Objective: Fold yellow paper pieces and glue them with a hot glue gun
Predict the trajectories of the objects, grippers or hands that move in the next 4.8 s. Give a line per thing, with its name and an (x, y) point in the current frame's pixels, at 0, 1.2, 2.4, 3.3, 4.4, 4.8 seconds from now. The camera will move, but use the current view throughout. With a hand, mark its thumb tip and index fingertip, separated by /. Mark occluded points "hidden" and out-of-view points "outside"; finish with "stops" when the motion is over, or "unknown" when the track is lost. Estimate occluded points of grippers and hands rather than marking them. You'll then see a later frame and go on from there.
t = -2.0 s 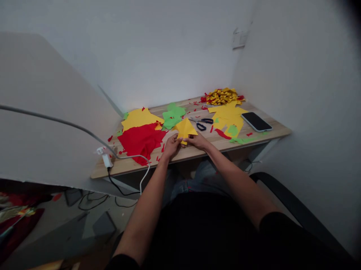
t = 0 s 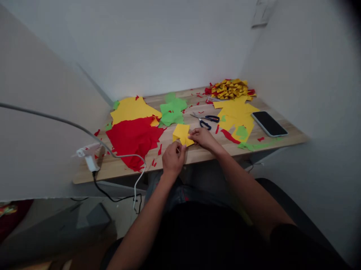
left hand: (185, 144)/(183, 147) (188, 152)/(192, 146) (188, 150)/(190, 147) (187, 148)/(191, 145) (187, 151)/(192, 144) (187, 153)/(193, 145)
right hand: (186, 136)/(190, 136) (193, 139)/(192, 140) (195, 141)/(190, 139) (196, 135)/(195, 137) (194, 141)/(192, 142) (194, 143)/(191, 141)

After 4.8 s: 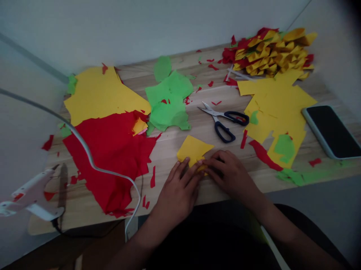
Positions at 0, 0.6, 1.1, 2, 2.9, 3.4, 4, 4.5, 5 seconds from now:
left hand: (196, 185)/(205, 172) (198, 184)/(205, 167) (200, 183)/(206, 168) (201, 181)/(206, 168) stops
right hand: (206, 168)/(201, 162) (209, 170)/(204, 163) (204, 161)/(203, 160) (206, 162)/(203, 159) (211, 166)/(202, 161) (213, 168)/(207, 163) (212, 166)/(204, 161) (217, 166)/(208, 161) (216, 166)/(205, 162)

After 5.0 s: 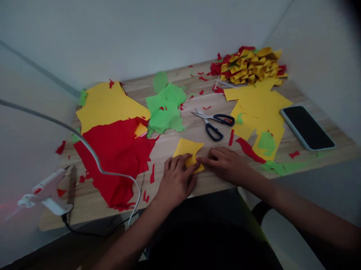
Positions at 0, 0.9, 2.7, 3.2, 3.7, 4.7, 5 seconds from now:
folded yellow paper piece: (188, 151) (187, 151) (181, 165) (181, 165) (181, 165) (188, 151) (188, 150)
white hot glue gun: (46, 191) (46, 191) (41, 197) (79, 158) (192, 149) (219, 165) (221, 166)
left hand: (194, 175)/(199, 165) (195, 175)/(199, 165) (65, 199)/(62, 197) (76, 181)/(66, 169) outside (195, 167)/(195, 165) (195, 167)/(195, 165)
right hand: (208, 162)/(199, 159) (200, 159)/(197, 156) (127, 219)/(120, 221) (59, 170)/(71, 168) (184, 157)/(179, 156) (214, 172)/(216, 172) (215, 172)/(219, 172)

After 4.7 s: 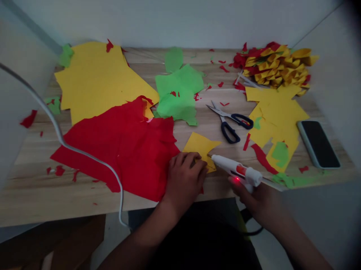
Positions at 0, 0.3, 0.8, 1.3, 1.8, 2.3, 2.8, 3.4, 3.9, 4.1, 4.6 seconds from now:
folded yellow paper piece: (200, 149) (200, 148) (202, 149) (202, 147) (202, 147) (202, 147) (202, 148) (202, 148) (205, 151) (206, 151) (209, 154)
white hot glue gun: (238, 172) (240, 173) (267, 168) (246, 165) (243, 166) (242, 166) (237, 168) (240, 169) (248, 168) (262, 167) (253, 164)
left hand: (206, 168)/(206, 166) (206, 168)/(206, 166) (205, 167)/(206, 159) (205, 167)/(207, 163) (205, 167)/(207, 165) (206, 168)/(207, 166) (206, 167)/(208, 166) (205, 168)/(208, 167) (203, 167)/(194, 161) (200, 164)/(195, 165) (196, 164)/(200, 157)
right hand: (231, 178)/(229, 177) (232, 178)/(233, 177) (242, 178)/(242, 180) (238, 172)/(236, 183) (236, 174)/(235, 179) (234, 175)/(237, 184) (232, 176)/(236, 185) (233, 176)/(236, 185) (238, 177)/(235, 178) (248, 172)/(241, 173) (242, 171)/(233, 171)

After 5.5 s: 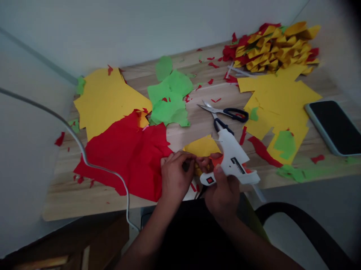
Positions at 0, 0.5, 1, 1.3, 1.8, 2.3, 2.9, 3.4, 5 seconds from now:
white hot glue gun: (232, 159) (249, 172) (256, 173) (232, 173) (226, 171) (222, 169) (224, 169) (223, 170) (243, 162)
left hand: (191, 160)/(195, 159) (190, 162)/(196, 161) (188, 163)/(192, 161) (192, 164)/(192, 161) (189, 165)/(189, 157) (189, 164)/(191, 158) (190, 165)/(192, 159) (194, 167)/(192, 158) (193, 166)/(195, 162)
right hand: (213, 165)/(211, 159) (225, 175)/(224, 170) (234, 174)/(225, 174) (224, 179)/(225, 192) (215, 178)/(216, 184) (213, 176)/(220, 186) (215, 176)/(217, 179) (214, 177)/(219, 182) (231, 169)/(233, 179)

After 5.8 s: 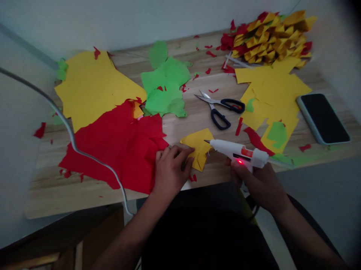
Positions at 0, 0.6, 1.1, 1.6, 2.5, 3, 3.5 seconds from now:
folded yellow paper piece: (198, 146) (192, 143) (194, 143) (194, 140) (191, 140) stops
white hot glue gun: (241, 154) (250, 155) (243, 143) (249, 142) (238, 149) (225, 161) (216, 157)
left hand: (190, 157)/(193, 150) (184, 153)/(184, 153) (187, 157)/(186, 159) (160, 160)/(169, 169) (186, 157)/(182, 147) (181, 153)/(180, 144) (182, 152)/(184, 151)
right hand: (230, 161)/(238, 183) (238, 159)/(230, 166) (229, 148)/(221, 151) (237, 147)/(227, 150) (222, 155)/(217, 156) (214, 167)/(218, 175) (207, 162)/(211, 169)

